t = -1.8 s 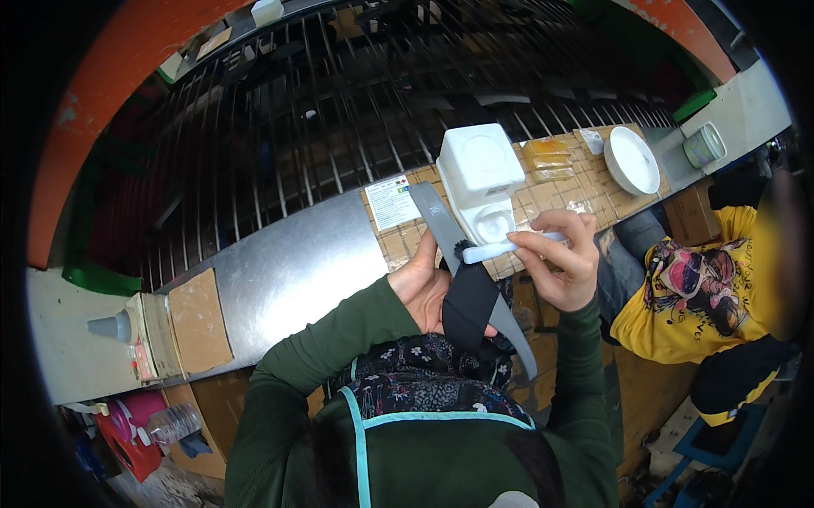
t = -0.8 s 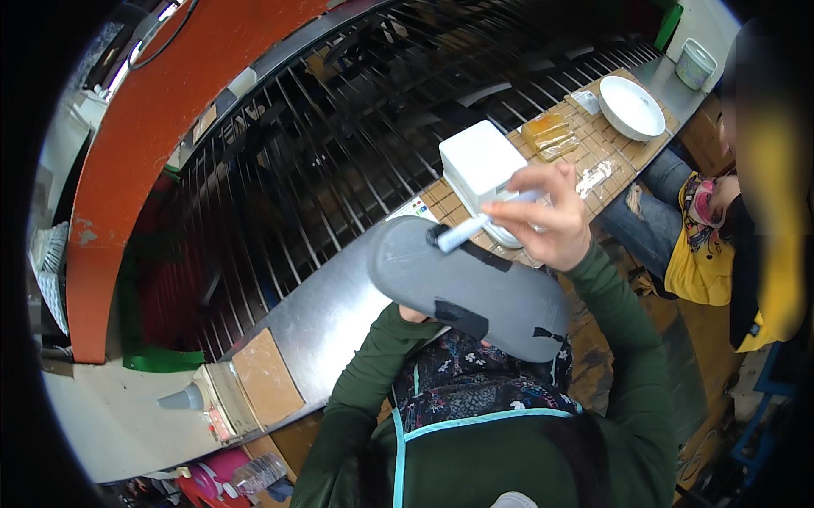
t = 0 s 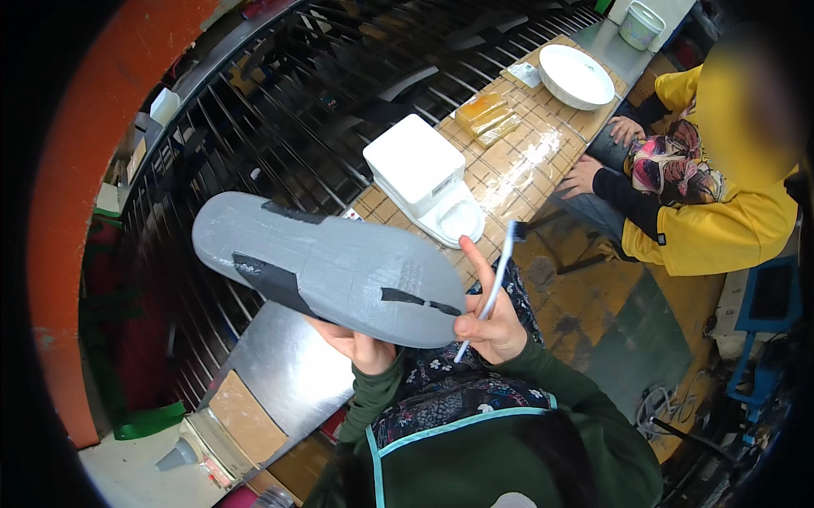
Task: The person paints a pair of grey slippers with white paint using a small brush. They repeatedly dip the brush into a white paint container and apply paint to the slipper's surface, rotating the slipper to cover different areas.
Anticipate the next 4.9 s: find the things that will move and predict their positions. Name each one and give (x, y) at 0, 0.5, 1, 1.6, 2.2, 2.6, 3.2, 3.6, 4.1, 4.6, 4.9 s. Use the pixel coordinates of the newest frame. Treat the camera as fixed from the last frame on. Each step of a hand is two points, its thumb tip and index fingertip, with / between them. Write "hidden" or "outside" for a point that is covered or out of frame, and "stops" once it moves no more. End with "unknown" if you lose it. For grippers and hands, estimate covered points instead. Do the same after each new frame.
grey slipper with black strap: (331, 271) (332, 289) (339, 283) (383, 262) (388, 264) (393, 262) (400, 263) (405, 263) (404, 263) (396, 256) (391, 252)
pale blue toothbrush: (493, 290) (502, 215) (501, 228) (446, 260) (435, 214) (442, 212) (453, 209) (459, 214) (460, 222) (458, 237) (455, 243)
left hand: (341, 318)/(302, 273) (298, 317)/(291, 280) (322, 311)/(305, 280) (386, 292)/(365, 272) (402, 308)/(378, 285) (408, 306)/(383, 286) (412, 307)/(388, 286) (416, 308)/(390, 285) (415, 306)/(388, 283) (404, 297)/(381, 278) (398, 292)/(373, 270)
right hand: (456, 324)/(472, 244) (502, 221)/(504, 217) (505, 223)/(505, 232) (454, 265)/(450, 251) (449, 224)/(448, 208) (458, 223)/(453, 203) (470, 218)/(467, 196) (474, 222)/(470, 203) (476, 229)/(470, 213) (475, 240)/(468, 224) (474, 245)/(466, 228)

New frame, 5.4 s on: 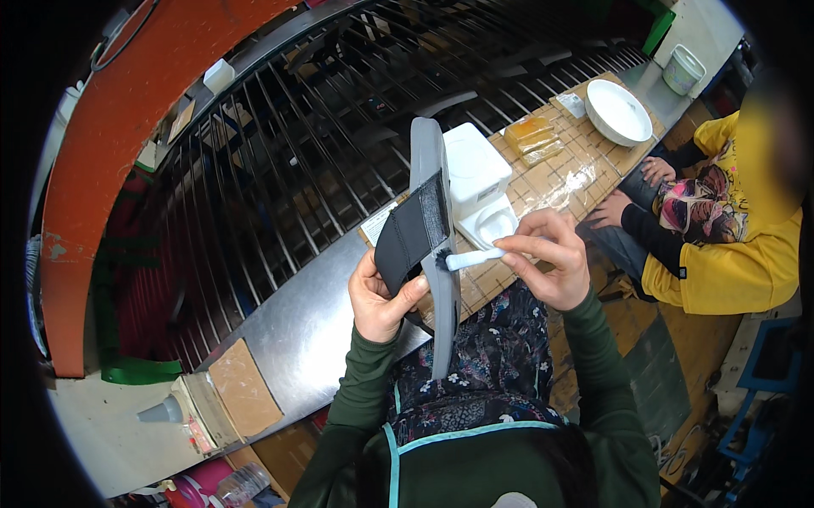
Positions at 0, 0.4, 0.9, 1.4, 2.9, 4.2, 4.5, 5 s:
grey slipper with black strap: (427, 241) (445, 251) (432, 247) (405, 231) (425, 230) (398, 210) (408, 228) (380, 223)
pale blue toothbrush: (490, 254) (491, 239) (491, 275) (493, 292) (496, 257) (491, 274) (494, 253) (497, 279)
left hand: (423, 279)/(404, 248) (419, 280)/(412, 233) (418, 279)/(401, 227) (420, 268)/(388, 237) (438, 281)/(409, 241) (412, 244)/(384, 214) (412, 250)/(381, 216) (407, 252)/(360, 228)
right hand: (505, 261)/(501, 242) (501, 247)/(499, 231) (502, 267)/(496, 252) (499, 302)/(494, 287) (508, 266)/(504, 246) (504, 281)/(496, 263) (497, 268)/(492, 250) (508, 288)/(499, 274)

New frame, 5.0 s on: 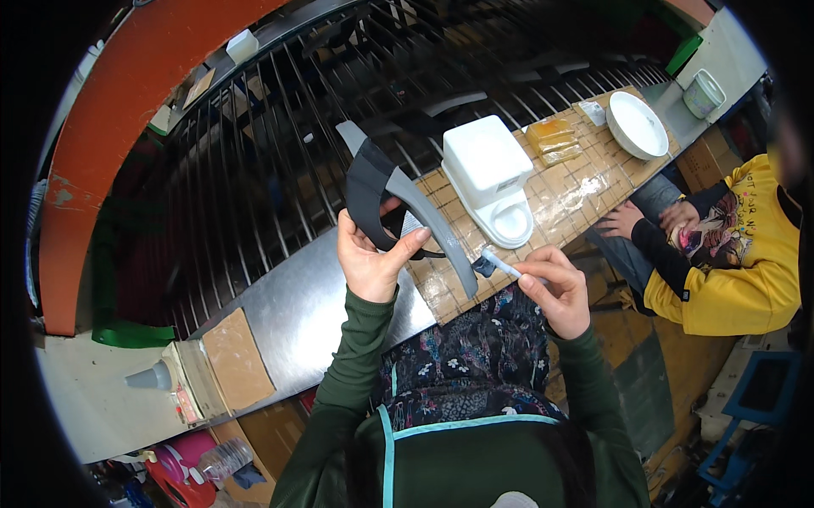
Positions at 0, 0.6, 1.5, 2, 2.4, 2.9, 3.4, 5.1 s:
grey slipper with black strap: (402, 201) (397, 201) (396, 197) (405, 192) (411, 189) (406, 184) (415, 190) (381, 223)
pale blue toothbrush: (510, 269) (500, 241) (501, 251) (496, 229) (485, 205) (486, 192) (479, 193) (458, 289)
left hand: (426, 233)/(381, 204) (435, 243)/(382, 210) (413, 218)/(374, 196) (405, 196)/(382, 183) (396, 179)/(386, 169) (392, 175)/(382, 166) (389, 171)/(393, 174) (363, 242)/(388, 222)
right hand: (520, 279)/(512, 265) (513, 252)/(510, 233) (515, 261)/(512, 241) (509, 241)/(507, 220) (503, 216)/(496, 194) (504, 201)/(494, 182) (499, 200)/(487, 178) (465, 299)/(458, 281)

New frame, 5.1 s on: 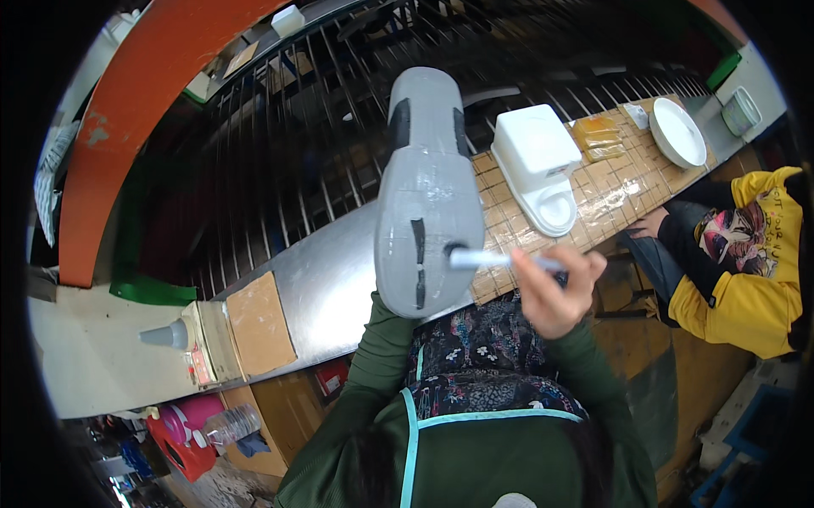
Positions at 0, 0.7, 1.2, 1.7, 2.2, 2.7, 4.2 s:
grey slipper with black strap: (427, 193) (445, 189) (433, 196) (423, 192) (391, 195) (282, 172) hidden
pale blue toothbrush: (504, 260) (480, 260) (480, 251) (477, 239) (492, 236) (634, 198) (604, 204)
left hand: (408, 210)/(433, 194) (404, 183)/(445, 175) (402, 219)/(432, 204) (388, 223)/(408, 203) (358, 229)/(366, 209) (286, 174)/(290, 167) (213, 419)/(214, 441)
right hand: (508, 273)/(506, 252) (496, 269)/(493, 247) (503, 246)/(500, 222) (494, 250)/(489, 229) (511, 240)/(510, 218) (639, 200)/(637, 185) (610, 201)/(610, 172)

